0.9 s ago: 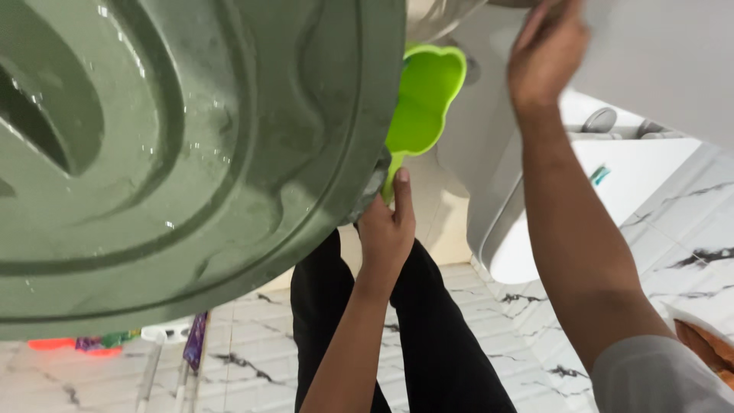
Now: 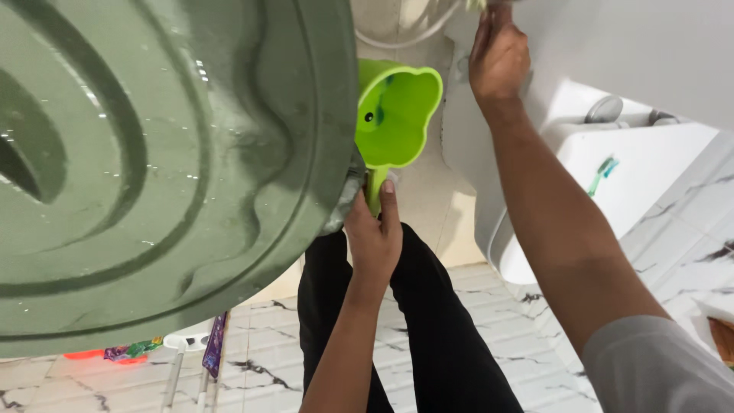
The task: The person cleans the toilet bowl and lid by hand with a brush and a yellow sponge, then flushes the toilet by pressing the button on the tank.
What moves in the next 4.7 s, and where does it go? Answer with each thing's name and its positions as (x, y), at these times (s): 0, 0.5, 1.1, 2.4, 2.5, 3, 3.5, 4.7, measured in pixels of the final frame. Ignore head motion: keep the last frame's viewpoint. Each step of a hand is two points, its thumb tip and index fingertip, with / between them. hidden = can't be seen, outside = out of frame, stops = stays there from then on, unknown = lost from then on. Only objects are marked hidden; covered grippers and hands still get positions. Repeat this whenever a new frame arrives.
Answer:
green smiley-face water dipper: (392, 117) (380, 122) (364, 119) (340, 114) (336, 114) (332, 110) (316, 113) (341, 109)
small pale yellow-green brush: (476, 5) (445, 25) (442, 28) (434, 4) (455, 8) (390, 45) (375, 56) (395, 53)
left hand: (389, 186)/(382, 181) (386, 183)/(369, 164) (380, 181)/(360, 165) (365, 174)/(344, 160) (362, 175)/(342, 161) (361, 171)/(340, 159) (352, 170)/(328, 161) (364, 170)/(344, 155)
right hand: (485, 27)/(493, 12) (458, 43)/(461, 31) (453, 54)/(459, 36) (450, 17)/(445, 9) (442, 25)/(441, 14) (408, 40)/(408, 35) (388, 67)/(386, 72) (420, 67)/(411, 56)

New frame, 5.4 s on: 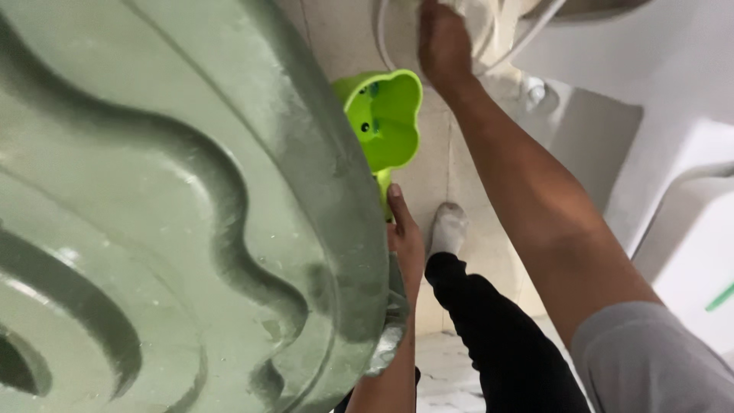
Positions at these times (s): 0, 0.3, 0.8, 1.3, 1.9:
green smiley-face water dipper: (383, 122) (352, 134) (338, 144) (323, 159) (308, 168)
small pale yellow-green brush: (377, 63) (351, 55) (348, 37) (348, 99) (378, 105)
left hand: (396, 190)/(359, 190) (380, 190)/(356, 181) (367, 198)/(344, 188) (353, 213)/(328, 201) (342, 220)/(317, 211)
right hand: (426, 12)/(422, 10) (376, 63)/(369, 45) (365, 59)/(358, 48) (366, 102)/(360, 94) (388, 128)/(384, 107)

